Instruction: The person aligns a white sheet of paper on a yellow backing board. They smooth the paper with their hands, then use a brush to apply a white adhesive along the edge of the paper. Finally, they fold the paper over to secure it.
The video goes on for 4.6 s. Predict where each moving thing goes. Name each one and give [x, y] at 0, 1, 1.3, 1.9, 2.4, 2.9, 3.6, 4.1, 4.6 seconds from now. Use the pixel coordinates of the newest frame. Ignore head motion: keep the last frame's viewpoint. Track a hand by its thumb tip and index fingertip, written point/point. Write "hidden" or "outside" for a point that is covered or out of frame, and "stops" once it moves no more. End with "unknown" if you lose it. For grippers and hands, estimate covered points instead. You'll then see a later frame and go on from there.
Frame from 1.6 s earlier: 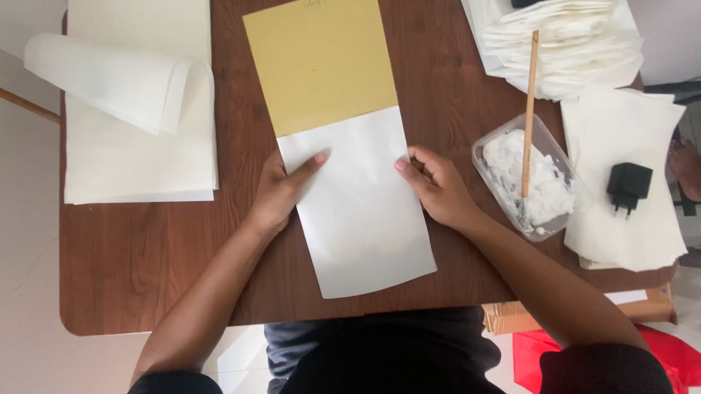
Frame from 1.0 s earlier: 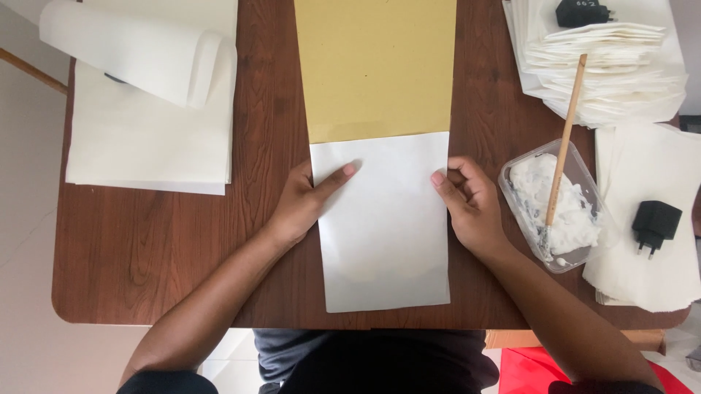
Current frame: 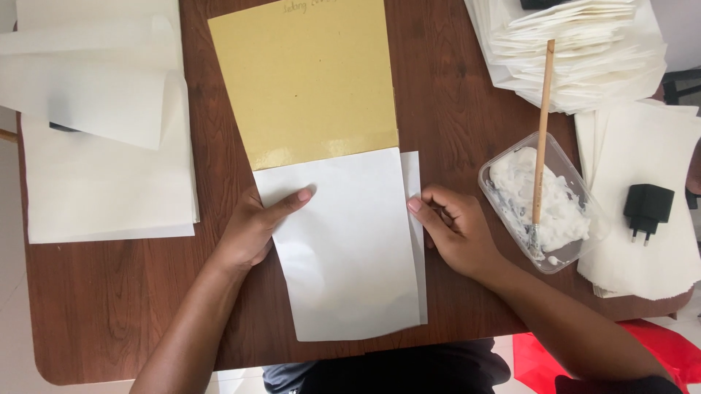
white sheet of paper: [343, 247] [347, 261] [348, 252] [350, 256] [351, 252] [357, 263] [381, 248] [397, 235] [412, 241]
yellow cardboard backing board: [310, 85] [338, 96] [340, 91] [345, 92] [349, 87] [366, 97] [430, 75] [477, 65] [468, 66]
left hand: [310, 193]/[304, 190] [321, 206]/[310, 210] [322, 208]/[310, 212] [322, 206]/[312, 212] [321, 204]/[314, 210] [332, 210]/[325, 216] [316, 216]/[303, 181] [341, 234]/[298, 184] [355, 250]/[355, 203]
right hand: [418, 202]/[419, 221] [431, 203]/[421, 202] [433, 196]/[424, 192] [443, 186]/[433, 187] [439, 188]/[426, 171] [413, 213]/[422, 174] [456, 202]/[471, 159] [488, 191]/[500, 159] [487, 193]/[489, 162]

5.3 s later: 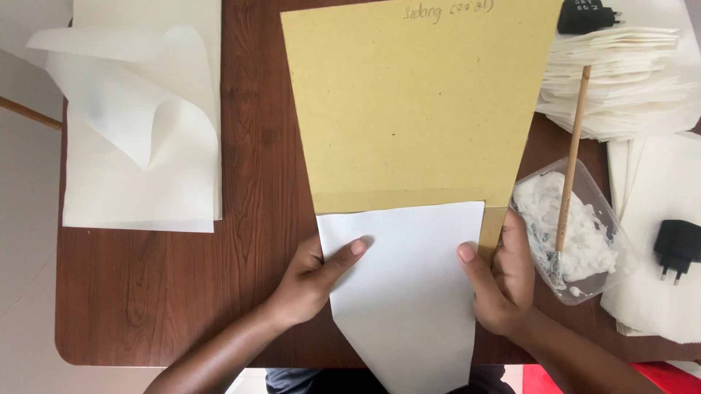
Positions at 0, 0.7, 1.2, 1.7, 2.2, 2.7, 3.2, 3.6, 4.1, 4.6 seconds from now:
white sheet of paper: [405, 290] [392, 296] [383, 294] [377, 297] [379, 303] [307, 202] [307, 189] [277, 241] [302, 352] [325, 249]
yellow cardboard backing board: [414, 112] [401, 118] [398, 115] [392, 118] [387, 121] [158, 134] [123, 170] [330, 201] [251, 208] [246, 98]
left hand: [361, 245]/[379, 238] [360, 249]/[347, 269] [352, 233]/[309, 257] [353, 233]/[300, 257] [352, 235]/[345, 251] [203, 171]/[201, 143] [186, 186]/[193, 161] [199, 171]/[207, 150] [254, 291]/[282, 274] [266, 165]/[259, 149]
right hand: [468, 249]/[476, 206] [457, 254]/[462, 211] [443, 257]/[449, 216] [437, 266]/[447, 216] [443, 256]/[447, 220] [429, 346]/[385, 289] [377, 286]/[395, 302] [415, 247]/[390, 216] [367, 283]/[386, 195] [414, 227]/[413, 242]

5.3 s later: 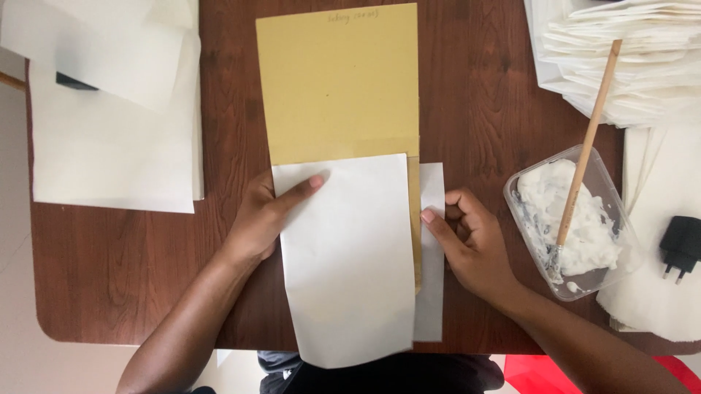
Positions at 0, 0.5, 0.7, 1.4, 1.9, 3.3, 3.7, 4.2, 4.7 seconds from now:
white sheet of paper: [348, 258] [350, 264] [352, 264] [359, 264] [377, 271] [384, 285] [388, 281] [389, 282] [380, 278]
yellow cardboard backing board: [341, 88] [358, 95] [357, 96] [368, 94] [381, 94] [424, 112] [417, 112] [407, 115] [398, 106]
left hand: [330, 177]/[321, 176] [335, 199]/[326, 193] [335, 199]/[327, 191] [329, 176]/[334, 176] [345, 197]/[345, 197] [380, 242]/[369, 232] [377, 231]/[367, 239] [382, 238]/[370, 241] [374, 231]/[360, 230]
right hand: [433, 214]/[434, 215] [439, 207]/[435, 197] [443, 202]/[441, 196] [442, 202]/[442, 202] [465, 193]/[460, 202] [499, 183]/[486, 202] [494, 185]/[483, 207] [487, 183]/[475, 203] [444, 200]/[442, 207]

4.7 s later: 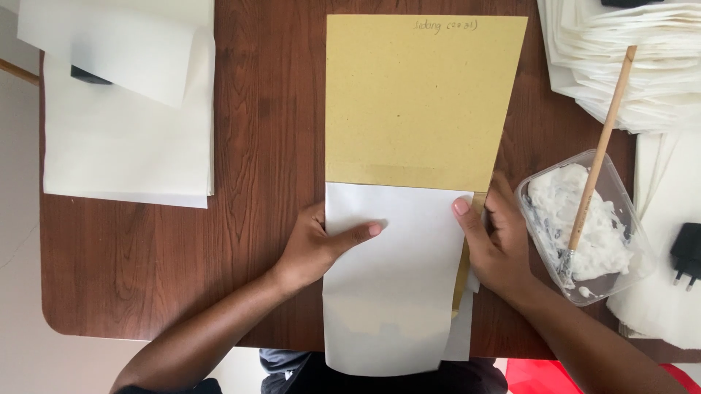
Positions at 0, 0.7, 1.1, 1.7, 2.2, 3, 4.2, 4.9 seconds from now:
white sheet of paper: [392, 277] [396, 274] [385, 268] [380, 265] [386, 259] stops
yellow cardboard backing board: [418, 104] [419, 99] [402, 96] [377, 108] [368, 118] stops
left hand: [387, 230]/[373, 228] [341, 202]/[349, 224] [335, 188]/[337, 216] [333, 198]/[302, 208] [349, 260]/[361, 197] [349, 271]/[371, 252] [322, 218]/[332, 190] [321, 215]/[330, 187]
right hand: [458, 201]/[454, 207] [473, 195]/[453, 195] [449, 189]/[455, 179] [426, 173]/[444, 159] [434, 170]/[452, 169] [426, 174]/[445, 152] [371, 251]/[368, 212] [374, 252]/[365, 218]

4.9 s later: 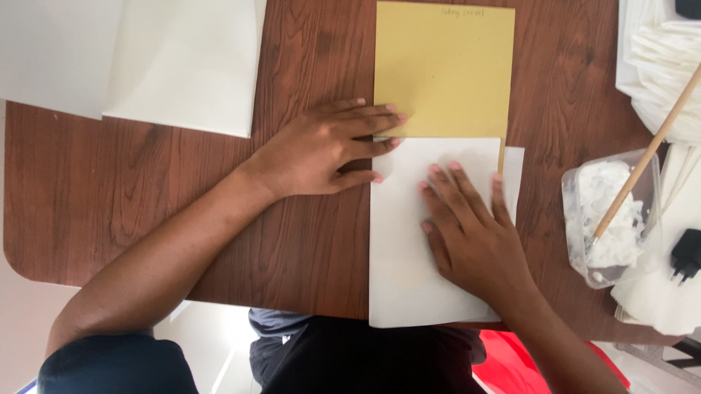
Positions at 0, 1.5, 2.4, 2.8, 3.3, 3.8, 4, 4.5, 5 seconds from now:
left hand: [383, 177]/[397, 148] [385, 182]/[400, 151] [391, 221]/[405, 140] [392, 218]/[406, 143] [403, 216]/[417, 143] [397, 218]/[418, 143] [393, 207]/[418, 142] [391, 206]/[417, 144] [429, 221]/[417, 150]
right hand: [429, 222]/[424, 187] [425, 364]/[381, 333] [432, 286]/[440, 214] [436, 222]/[453, 160] [439, 219]/[459, 161] [446, 207]/[458, 163] [410, 241]/[400, 212] [406, 345]/[370, 300] [538, 231]/[520, 216]

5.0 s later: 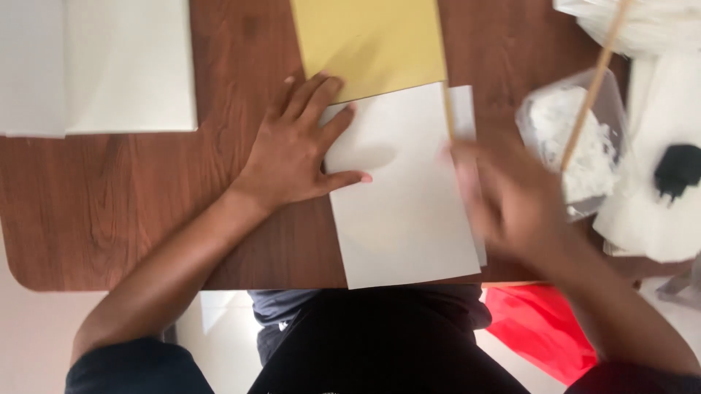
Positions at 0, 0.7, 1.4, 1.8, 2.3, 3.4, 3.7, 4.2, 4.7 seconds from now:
white sheet of paper: [400, 186] [400, 186] [384, 194] [378, 197] [382, 201] [386, 203] stops
left hand: [373, 179]/[350, 112] [396, 174]/[370, 111] [417, 172]/[395, 94] [420, 163]/[416, 116] [424, 167]/[420, 116] [426, 166]/[417, 108] [426, 166]/[421, 109] [428, 166]/[431, 102] [428, 171]/[435, 101]
right hand: [468, 166]/[450, 155] [482, 128]/[485, 100] [461, 136]/[482, 93] [468, 120]/[476, 90] [472, 110]/[480, 93] [466, 139]/[476, 160] [468, 134]/[474, 159] [465, 133]/[470, 155] [472, 129]/[476, 154]

